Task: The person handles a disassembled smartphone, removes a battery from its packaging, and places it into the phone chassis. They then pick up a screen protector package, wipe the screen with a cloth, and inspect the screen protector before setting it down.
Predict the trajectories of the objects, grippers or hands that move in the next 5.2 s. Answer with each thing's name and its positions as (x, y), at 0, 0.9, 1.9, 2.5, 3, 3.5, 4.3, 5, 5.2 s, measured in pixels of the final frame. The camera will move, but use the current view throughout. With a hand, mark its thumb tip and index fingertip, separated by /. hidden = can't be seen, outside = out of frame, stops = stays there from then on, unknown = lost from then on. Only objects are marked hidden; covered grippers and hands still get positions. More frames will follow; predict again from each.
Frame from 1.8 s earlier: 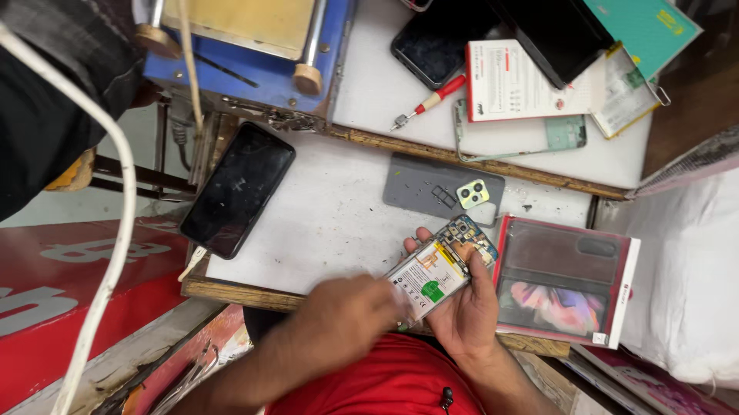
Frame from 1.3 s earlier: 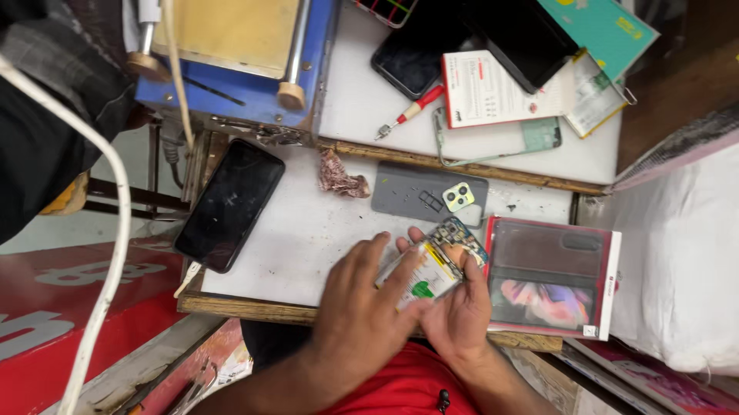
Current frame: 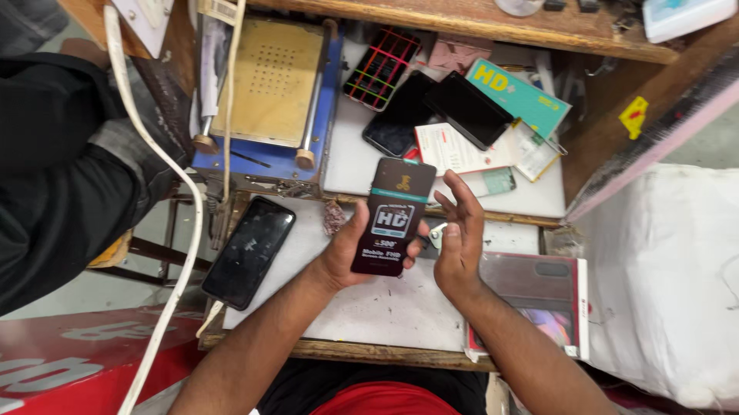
smartphone with HD+ screen film: (393, 217) (389, 205) (373, 223) (368, 206) (376, 203) (373, 210) (376, 217) (392, 233) (396, 247)
left hand: (356, 198)/(418, 205) (353, 192)/(412, 202) (337, 193)/(410, 199) (326, 189)/(397, 195) (333, 193)/(400, 188) (334, 197)/(398, 195) (339, 201)/(402, 205) (362, 226)/(416, 224) (374, 238)/(421, 244)
right hand: (452, 223)/(458, 184) (459, 231)/(465, 194) (426, 226)/(430, 202) (360, 267)/(393, 217) (362, 260)/(379, 217) (419, 229)/(422, 206) (430, 216)/(430, 209) (446, 213)/(442, 192) (438, 220)/(438, 207)

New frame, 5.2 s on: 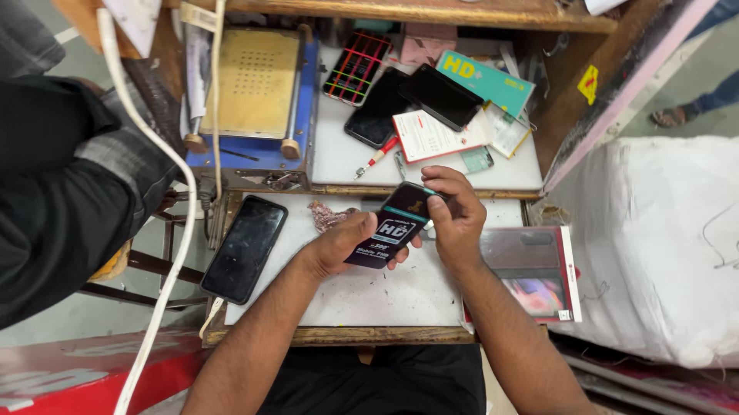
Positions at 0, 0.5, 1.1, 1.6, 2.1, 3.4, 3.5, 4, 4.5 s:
smartphone with HD+ screen film: (393, 226) (394, 226) (367, 194) (342, 174) (313, 168) (342, 179) (347, 180) (350, 184) (353, 185)
left hand: (369, 215)/(417, 223) (367, 217)/(416, 226) (335, 187)/(389, 183) (311, 173)/(361, 156) (277, 179)/(340, 158) (305, 172)/(363, 160) (311, 175)/(366, 165) (314, 175)/(372, 165) (318, 178)/(372, 165)
right hand: (431, 197)/(429, 183) (425, 201)/(431, 197) (492, 176)/(490, 170) (506, 174)/(514, 167) (339, 234)/(358, 224) (509, 141)/(507, 136) (510, 143)/(516, 133) (496, 136)/(513, 114) (513, 128)/(515, 126)

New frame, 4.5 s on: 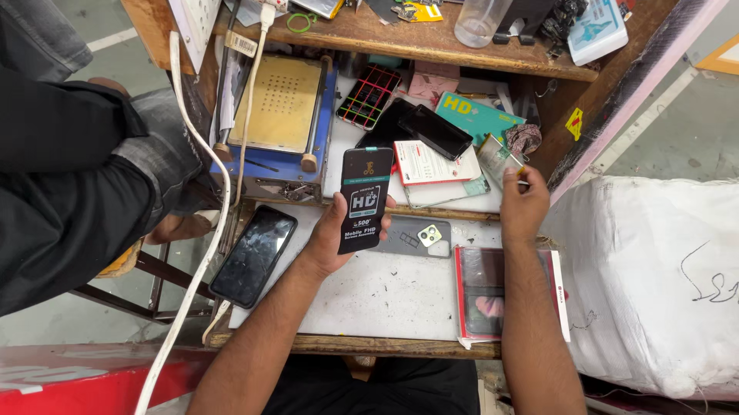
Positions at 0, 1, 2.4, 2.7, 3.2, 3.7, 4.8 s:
yellow-edged phone battery: (499, 161) (507, 172) (506, 170) (508, 170) (518, 157) outside outside
right hand: (509, 159)/(510, 157) (511, 165)/(518, 171) (511, 174)/(523, 161) (500, 179)/(517, 163) (527, 171)/(540, 151) (369, 12)/outside (313, 4)/outside

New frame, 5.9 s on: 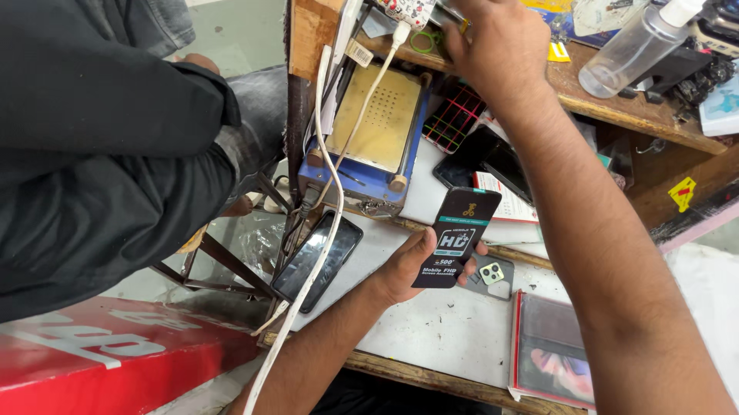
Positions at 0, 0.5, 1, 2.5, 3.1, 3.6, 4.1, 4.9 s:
smartphone with HD+ screen film: (456, 237) (456, 239) (450, 237) (450, 240) (457, 245) (445, 233) stops
left hand: (426, 228)/(479, 227) (426, 228)/(478, 230) (416, 218)/(475, 223) (422, 221)/(471, 229) (426, 226)/(479, 236) (413, 216)/(469, 229) (408, 207)/(457, 220) (407, 209)/(463, 218)
right hand: (457, 30)/(460, 13) (446, 13)/(456, 0) (554, 233)/(543, 231) (542, 265)/(525, 262) (487, 256)/(507, 218) (429, 294)/(478, 233) (423, 290)/(426, 288) (425, 284)/(425, 288)

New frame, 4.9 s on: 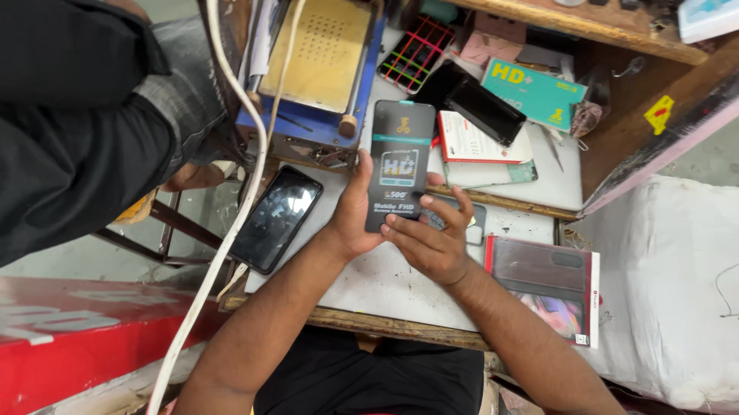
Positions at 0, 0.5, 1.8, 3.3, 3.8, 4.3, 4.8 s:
smartphone with HD+ screen film: (400, 166) (395, 167) (394, 170) (395, 169) (399, 171) (413, 188) (409, 183)
teal HD+ combo box: (532, 93) (532, 93) (532, 93) (550, 84) (517, 105) (535, 124) (521, 95)
red and white battery package: (480, 141) (480, 141) (479, 108) (572, 128) stops
black detached phone display: (485, 111) (485, 111) (481, 88) hidden hidden hidden hidden
left hand: (356, 148)/(421, 154) (357, 150)/(416, 156) (359, 143)/(422, 146) (361, 143)/(425, 148) (357, 157)/(424, 163) (371, 172)/(443, 180) (367, 167)/(437, 176)
right hand: (386, 230)/(384, 232) (396, 229)/(391, 227) (498, 124)/(506, 84) (513, 118)/(522, 111) (569, 140)/(565, 136) (582, 153)/(574, 157) (550, 134)/(548, 128)

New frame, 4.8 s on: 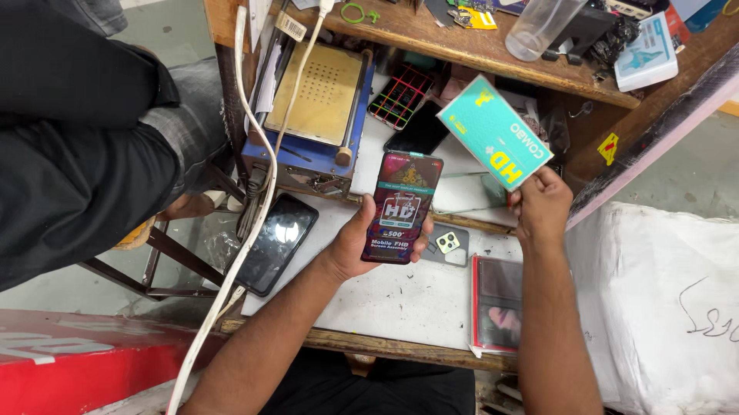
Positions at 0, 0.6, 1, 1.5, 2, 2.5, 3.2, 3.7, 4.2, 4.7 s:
smartphone with HD+ screen film: (401, 207) (399, 206) (399, 206) (400, 205) (404, 211) (404, 208) (399, 205) (421, 225) (420, 224) (396, 202)
teal HD+ combo box: (494, 133) (502, 108) (502, 102) (511, 101) (501, 108) stops
left hand: (364, 193)/(425, 201) (362, 193)/(423, 200) (362, 191)/(423, 199) (362, 190)/(423, 199) (367, 195)/(426, 207) (367, 192)/(425, 202) (368, 196)/(422, 205) (401, 221)/(432, 230) (396, 217)/(432, 226) (368, 195)/(419, 204)
right hand: (521, 166)/(519, 161) (520, 121)/(516, 124) (498, 121)/(528, 111) (498, 118)/(526, 107) (434, 206)/(442, 163) (440, 223)/(450, 193) (404, 240)/(426, 189) (427, 220)/(434, 201) (424, 224)/(453, 184) (403, 235)/(428, 187)

